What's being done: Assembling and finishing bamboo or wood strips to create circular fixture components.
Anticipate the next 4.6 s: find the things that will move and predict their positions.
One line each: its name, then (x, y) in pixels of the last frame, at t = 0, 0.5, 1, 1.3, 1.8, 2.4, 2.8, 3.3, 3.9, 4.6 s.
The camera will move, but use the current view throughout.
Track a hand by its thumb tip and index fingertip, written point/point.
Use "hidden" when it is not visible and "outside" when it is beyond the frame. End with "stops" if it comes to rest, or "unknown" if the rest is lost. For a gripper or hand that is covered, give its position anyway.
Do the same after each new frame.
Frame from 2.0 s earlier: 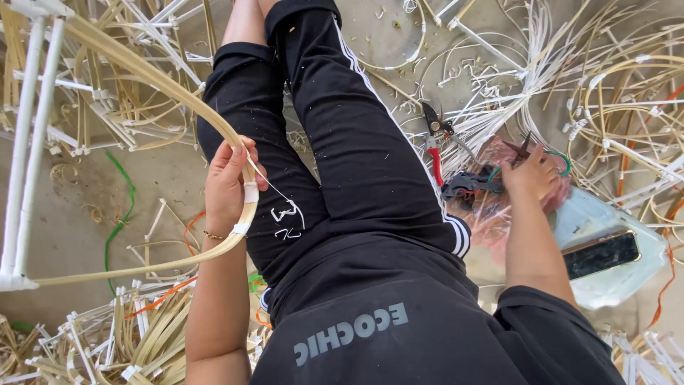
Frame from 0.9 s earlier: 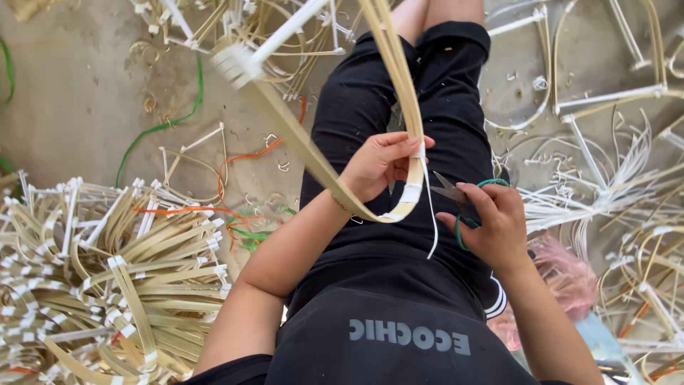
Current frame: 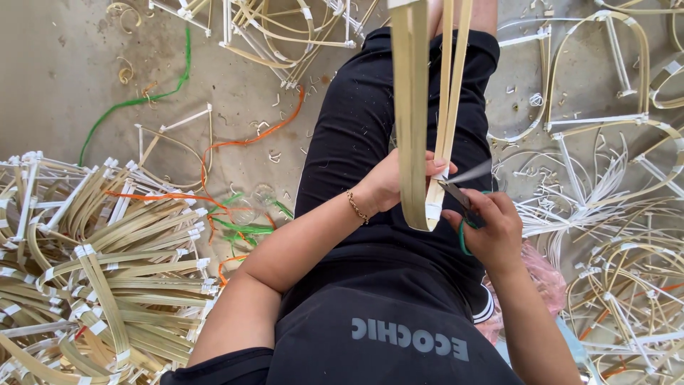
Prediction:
U-shaped bamboo frame with white crossbars: (427, 107) (526, 91) (475, 146) (460, 173) (454, 181) (413, 198) (392, 205) (380, 212) (376, 232) (382, 236)
green-handled scissors: (466, 209) (527, 251) hidden hidden hidden (539, 254) stops
left hand: (444, 163)/(451, 170) (414, 140)/(416, 110) (399, 150)/(403, 129) (390, 140)/(399, 111) (379, 136)/(391, 127) (383, 106)/(392, 105) (408, 122)/(428, 104) (441, 258)/(457, 230) (434, 280)/(439, 265) (430, 284)/(445, 263)
right hand: (447, 215)/(465, 192) (520, 254)/(546, 230) (515, 177)/(514, 153) (501, 189)/(496, 164) (488, 225)/(491, 193) (458, 250)/(447, 215) (522, 193)/(513, 187) (462, 210)/(464, 238) (446, 278)/(462, 309) (438, 283)/(442, 310)

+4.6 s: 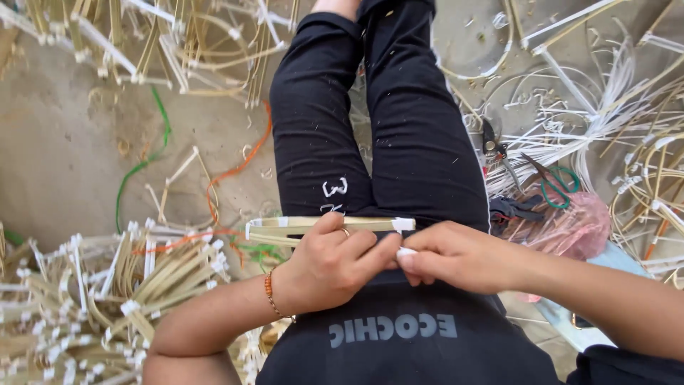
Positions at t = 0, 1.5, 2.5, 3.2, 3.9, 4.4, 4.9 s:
U-shaped bamboo frame with white crossbars: (331, 230) (341, 184) (333, 260) (342, 265) (340, 291) (336, 277) (339, 280)
red-handled pruning shears: (494, 152) (494, 152) (537, 160) (481, 212) (433, 213) (455, 176) (437, 199)
left hand: (388, 262)/(394, 238) (372, 151)/(394, 124) (387, 169)/(397, 138) (377, 179)/(393, 144) (381, 195)/(392, 161) (371, 181)/(382, 145) (378, 181)/(393, 179)
right hand: (402, 258)/(420, 281) (492, 143)/(527, 129) (538, 209)/(523, 173) (505, 253)/(495, 215) (445, 255)/(446, 240) (466, 235)/(450, 187) (460, 252)/(434, 183)

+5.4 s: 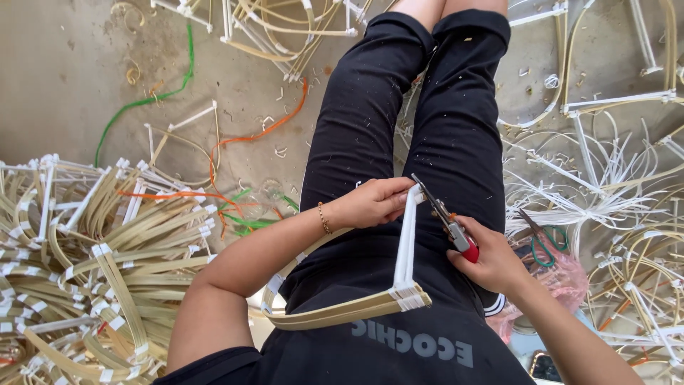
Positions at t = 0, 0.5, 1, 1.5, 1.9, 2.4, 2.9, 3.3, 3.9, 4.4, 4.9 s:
U-shaped bamboo frame with white crossbars: (351, 267) (374, 172) (364, 269) (332, 209) (368, 256) (359, 255) (353, 277) (362, 283) (360, 250) (405, 125) (474, 121)
red-handled pruning shears: (449, 222) (506, 149) (485, 155) (444, 226) (453, 238) (453, 238) (484, 226) (463, 228) (481, 191) (512, 174) (513, 174)
left hand: (411, 197)/(421, 201) (349, 99)/(354, 71) (414, 189)/(426, 182) (391, 170)/(401, 176) (425, 195)/(433, 201) (414, 185)/(416, 200) (416, 191)/(410, 213) (419, 198)/(415, 217) (415, 180)/(405, 199) (359, 74)/(374, 72) (385, 120)/(368, 52)
right hand: (449, 255)/(451, 219) (457, 193)/(470, 156) (468, 225)/(456, 161) (456, 263)/(468, 212) (440, 197)/(459, 174) (448, 270)/(479, 208) (465, 283)/(461, 231) (462, 277)/(461, 215) (460, 227)/(468, 208) (505, 189)/(528, 178) (458, 180)/(465, 161)

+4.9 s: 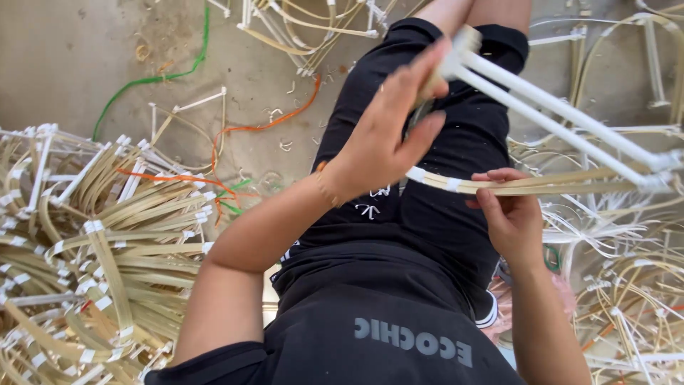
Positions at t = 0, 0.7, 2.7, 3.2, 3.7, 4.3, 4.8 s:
U-shaped bamboo frame with white crossbars: (518, 134) (499, 86) hidden hidden hidden hidden hidden
left hand: (439, 119)/(439, 48) (401, 129)/(407, 103) (399, 87)/(386, 53) (401, 86)/(388, 54) (402, 88)/(390, 56) (401, 89)/(391, 59) (399, 93)/(392, 62)
right hand: (483, 191)/(491, 173) (578, 343)/(584, 332) unknown

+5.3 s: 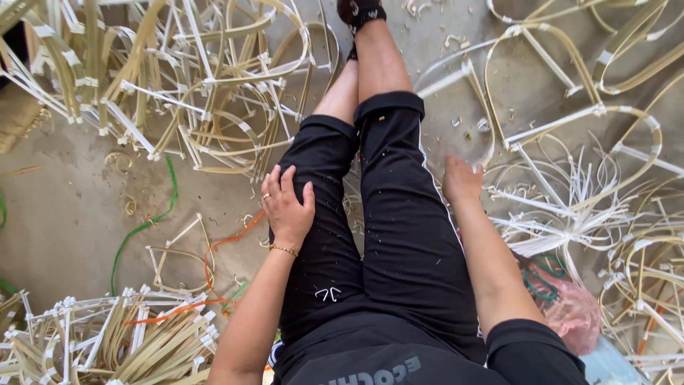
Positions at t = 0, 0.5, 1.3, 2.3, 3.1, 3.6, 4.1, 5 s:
U-shaped bamboo frame with white crossbars: (457, 118) (475, 169) (253, 287) (301, 211) (294, 219) (335, 165) (368, 157) (341, 171)
dark gray cloth: (495, 294) (495, 294) (495, 294) (495, 294) (495, 294) (495, 294) (485, 265) (356, 190)
left hand: (308, 184)/(291, 166) (344, 214)/(333, 192) (299, 279)/(308, 278) (281, 210)/(289, 201) (316, 203)/(322, 192) (344, 211)/(350, 187) (358, 219)/(367, 197) (354, 230)/(363, 202)
right hand: (447, 171)/(448, 155) (519, 204)/(515, 203) outside (400, 285)/(392, 256) (357, 286)/(362, 271) (548, 217)/(559, 223) (483, 276)/(496, 264) (362, 177)/(379, 169)

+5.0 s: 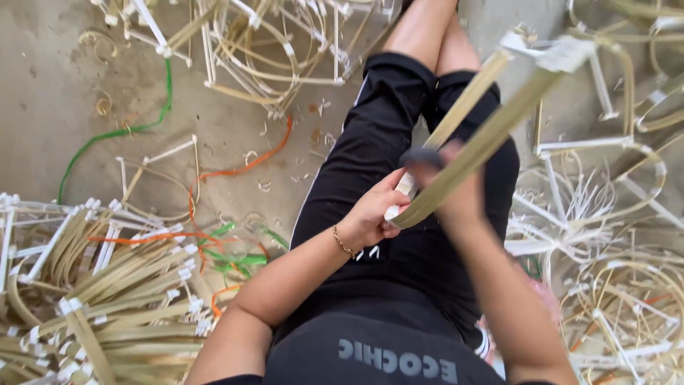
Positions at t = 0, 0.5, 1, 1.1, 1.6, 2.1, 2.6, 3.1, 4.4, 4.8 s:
U-shaped bamboo frame with white crossbars: (476, 134) (473, 141) (461, 132) (445, 125) (511, 181) (516, 166) (491, 146) (465, 146) (461, 152) (385, 112)
dark gray cloth: (424, 163) (481, 116) (506, 110) (435, 181) (459, 177) (431, 215) (448, 167) (415, 184) (407, 174) (432, 208)
left hand: (406, 202)/(419, 176) (404, 204)/(421, 175) (405, 208)/(421, 180) (404, 200)/(417, 175) (409, 202)/(425, 187) (416, 204)/(434, 183) (411, 199)/(423, 191) (400, 193)/(413, 174) (391, 190)/(401, 174) (384, 170)/(390, 156)
right hand: (431, 151)/(450, 148) (461, 125)/(472, 127) (471, 113)/(487, 112) (426, 159)/(440, 147) (453, 167)/(451, 158) (433, 208)/(429, 188) (440, 160)/(445, 149) (401, 179)/(405, 175) (392, 175)/(408, 170) (416, 204)/(420, 176)

